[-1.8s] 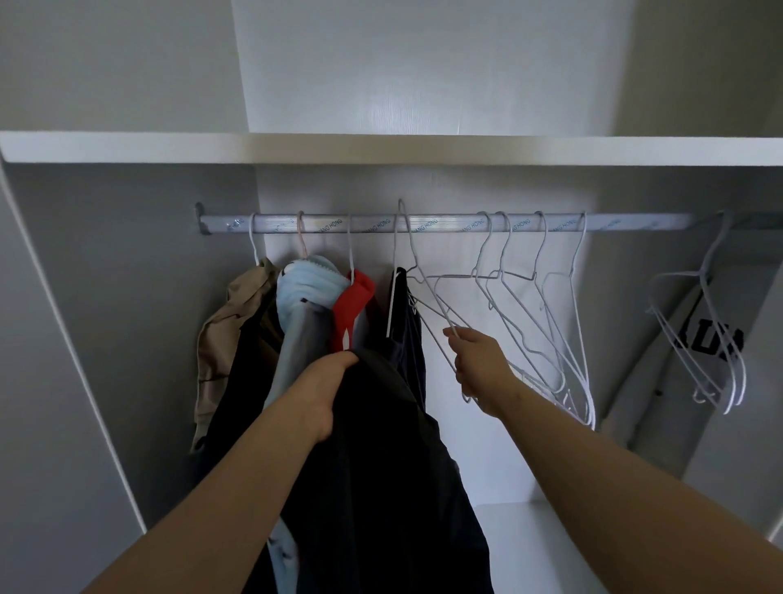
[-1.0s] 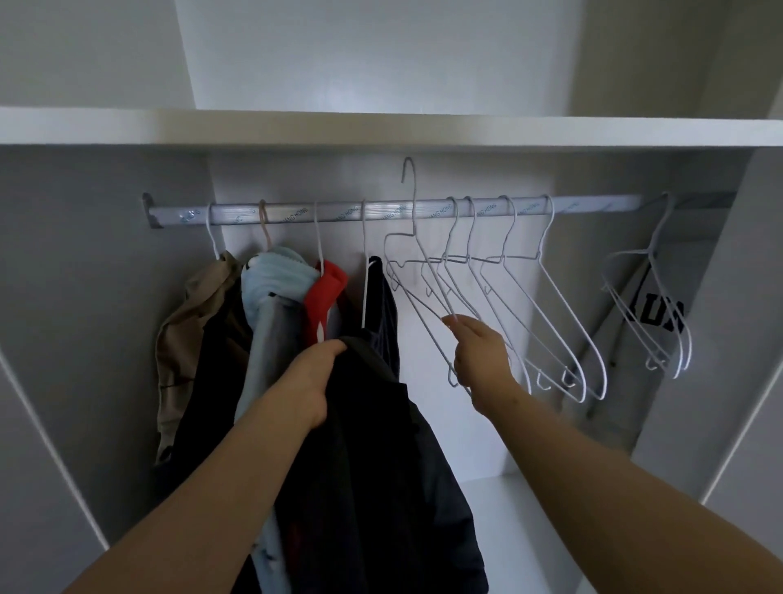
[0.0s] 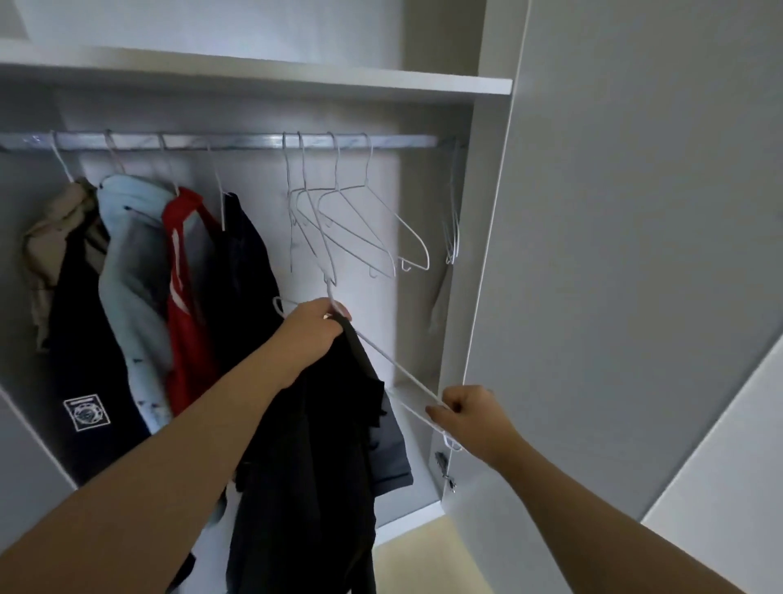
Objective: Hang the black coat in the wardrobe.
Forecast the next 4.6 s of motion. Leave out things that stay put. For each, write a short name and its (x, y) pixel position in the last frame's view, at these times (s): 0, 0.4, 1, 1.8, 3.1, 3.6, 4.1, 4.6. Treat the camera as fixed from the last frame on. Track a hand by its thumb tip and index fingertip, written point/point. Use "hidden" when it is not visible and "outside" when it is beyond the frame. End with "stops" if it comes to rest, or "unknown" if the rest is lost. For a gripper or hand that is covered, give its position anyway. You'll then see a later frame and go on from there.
black coat: (312, 459) (382, 539) outside (307, 556) (344, 553) (281, 519) (321, 562) (362, 538)
white wire hanger: (367, 361) (424, 402) (423, 473) (429, 510) (431, 383) (391, 353) (318, 460) (360, 423)
left hand: (336, 325)/(354, 321) (356, 378)/(361, 368) (311, 428)/(321, 437) (316, 400)/(323, 402) (359, 358)/(350, 355) (291, 320)/(290, 323) (237, 390)/(208, 380) (312, 373)/(282, 380)
right hand: (430, 407)/(459, 416) (437, 452)/(460, 469) (471, 425)/(475, 469) (418, 433)/(431, 473) (447, 451)/(455, 464) (396, 488)/(395, 478) (450, 391)/(445, 404) (404, 367)/(404, 386)

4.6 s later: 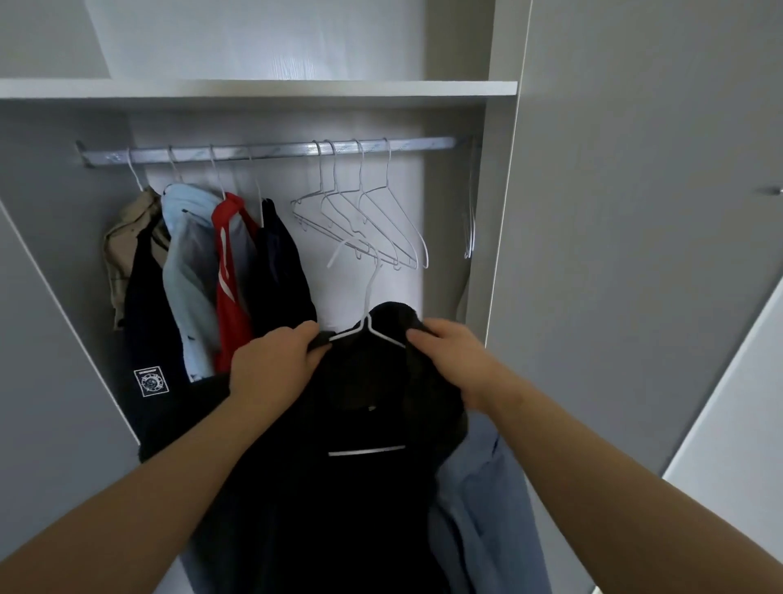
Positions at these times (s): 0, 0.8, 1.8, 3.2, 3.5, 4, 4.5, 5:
black coat: (367, 472) (388, 464) (417, 467) (290, 257) (273, 238) (271, 230) (275, 248) (294, 285)
white wire hanger: (368, 380) (399, 373) (414, 370) (285, 193) (267, 171) (267, 159) (269, 173) (280, 179)
left hand: (329, 337)/(305, 343) (348, 334)/(347, 331) (382, 332)/(382, 323) (280, 229)/(281, 209) (260, 223)/(267, 217) (262, 227)/(268, 218) (267, 228)/(269, 215) (280, 264)/(277, 257)
right hand: (406, 333)/(406, 350) (458, 330)/(465, 372) (453, 338)/(473, 370) (316, 215)/(324, 227) (298, 193)/(309, 208) (302, 189)/(304, 194) (299, 206)/(305, 216) (329, 268)/(332, 268)

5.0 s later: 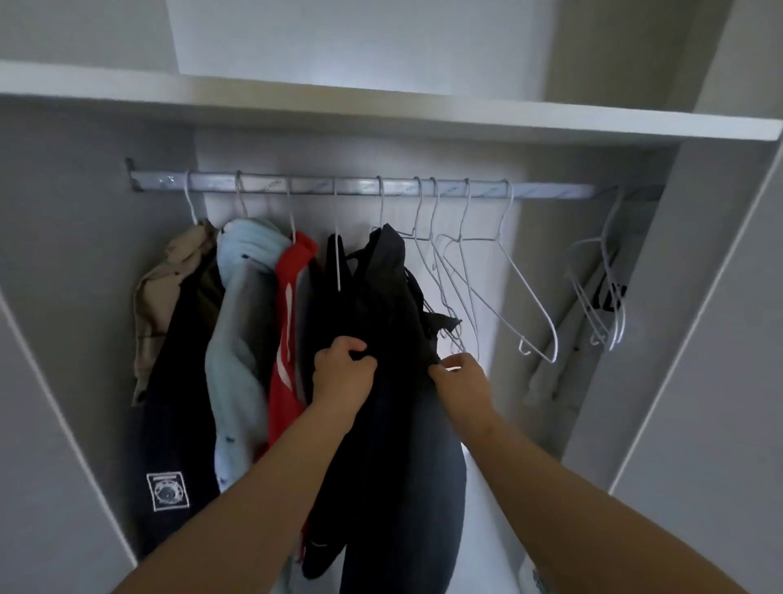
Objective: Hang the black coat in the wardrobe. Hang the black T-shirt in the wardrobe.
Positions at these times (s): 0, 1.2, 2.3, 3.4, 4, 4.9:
black coat: (404, 416) outside hidden hidden hidden hidden

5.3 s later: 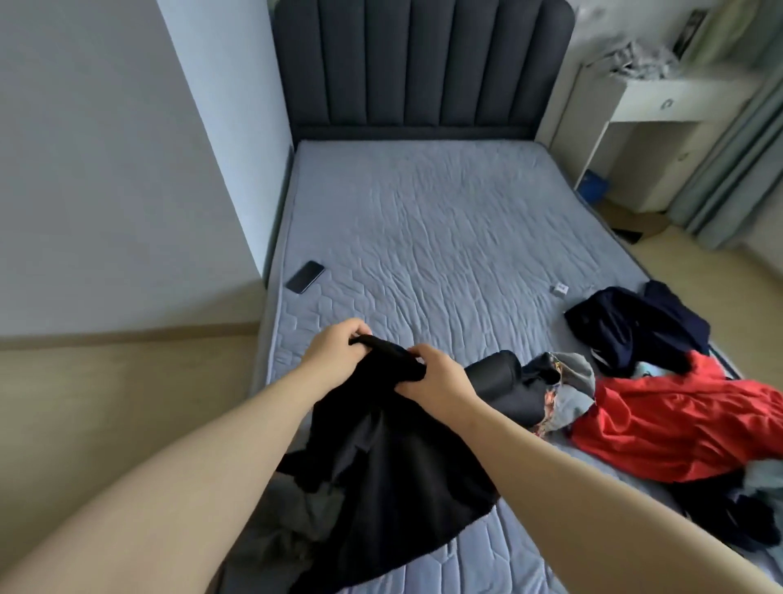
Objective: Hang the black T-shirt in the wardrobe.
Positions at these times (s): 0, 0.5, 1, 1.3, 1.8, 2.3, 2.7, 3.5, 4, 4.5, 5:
black T-shirt with colorful print: (391, 472) (356, 364) (340, 336) (334, 343) (326, 329) (304, 362) (274, 366) (271, 406) (231, 421) (234, 463) (43, 583)
left hand: (363, 344)/(374, 342) (290, 158)/(302, 145) (249, 216)/(243, 182) (290, 196)/(289, 204) (233, 162)/(238, 148) (272, 180)/(276, 183) (249, 190)/(235, 184) (187, 250)/(180, 271) (144, 273)/(128, 286) (67, 385)/(59, 391) outside
right hand: (396, 378)/(400, 347) (423, 295)/(434, 287) (358, 162)/(360, 158) (307, 186)/(314, 183) (383, 196)/(377, 183) (318, 241)/(314, 220) (331, 252)/(319, 264) (257, 287)/(268, 298) (279, 350)/(276, 342) (232, 320)/(229, 329) outside

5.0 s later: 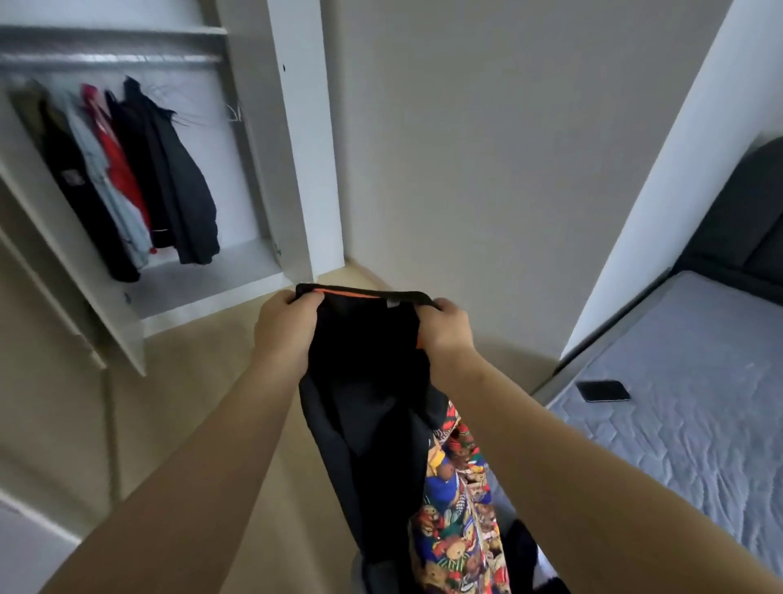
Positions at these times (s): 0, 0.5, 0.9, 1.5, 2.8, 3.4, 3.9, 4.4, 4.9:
black T-shirt with colorful print: (391, 441) (198, 341) (117, 304) (163, 246) (186, 159) (184, 144) (162, 139) stops
left hand: (318, 291)/(320, 302) (91, 223)/(108, 236) (50, 210)/(61, 214) (88, 189)/(96, 178) (160, 125)/(162, 120) (166, 115)/(165, 112) (154, 113)/(160, 105) (149, 114)/(155, 112) (149, 117)/(155, 112)
right hand: (417, 315)/(409, 315) (210, 236)/(216, 243) (169, 224)/(175, 229) (213, 196)/(209, 197) (218, 147)/(212, 145) (183, 108)/(178, 106) (167, 109)/(169, 103) (161, 114)/(166, 114) (169, 117)/(166, 116)

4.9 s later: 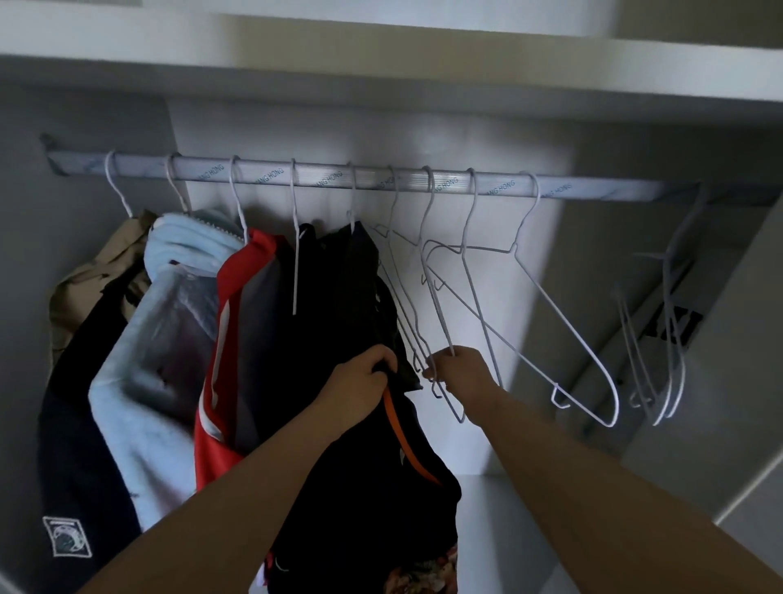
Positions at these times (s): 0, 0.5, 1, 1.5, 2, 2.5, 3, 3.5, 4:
black T-shirt with colorful print: (373, 508) (391, 517) (384, 527) (358, 515) (349, 512) (342, 524) outside outside outside
white wire hanger: (404, 300) (455, 303) (483, 303) (471, 301) (474, 299) (445, 283) (483, 357) outside outside
left hand: (375, 373)/(398, 373) (392, 369)/(413, 374) (377, 371)/(403, 376) (352, 377)/(376, 381) (353, 378)/(376, 381) (348, 386)/(375, 381) (437, 463)/(458, 446) outside outside
right hand: (433, 364)/(424, 366) (510, 336)/(510, 375) (513, 366)/(517, 354) (512, 355)/(500, 315) (512, 330)/(517, 328) (477, 332)/(481, 341) (581, 522)/(592, 557) outside unknown

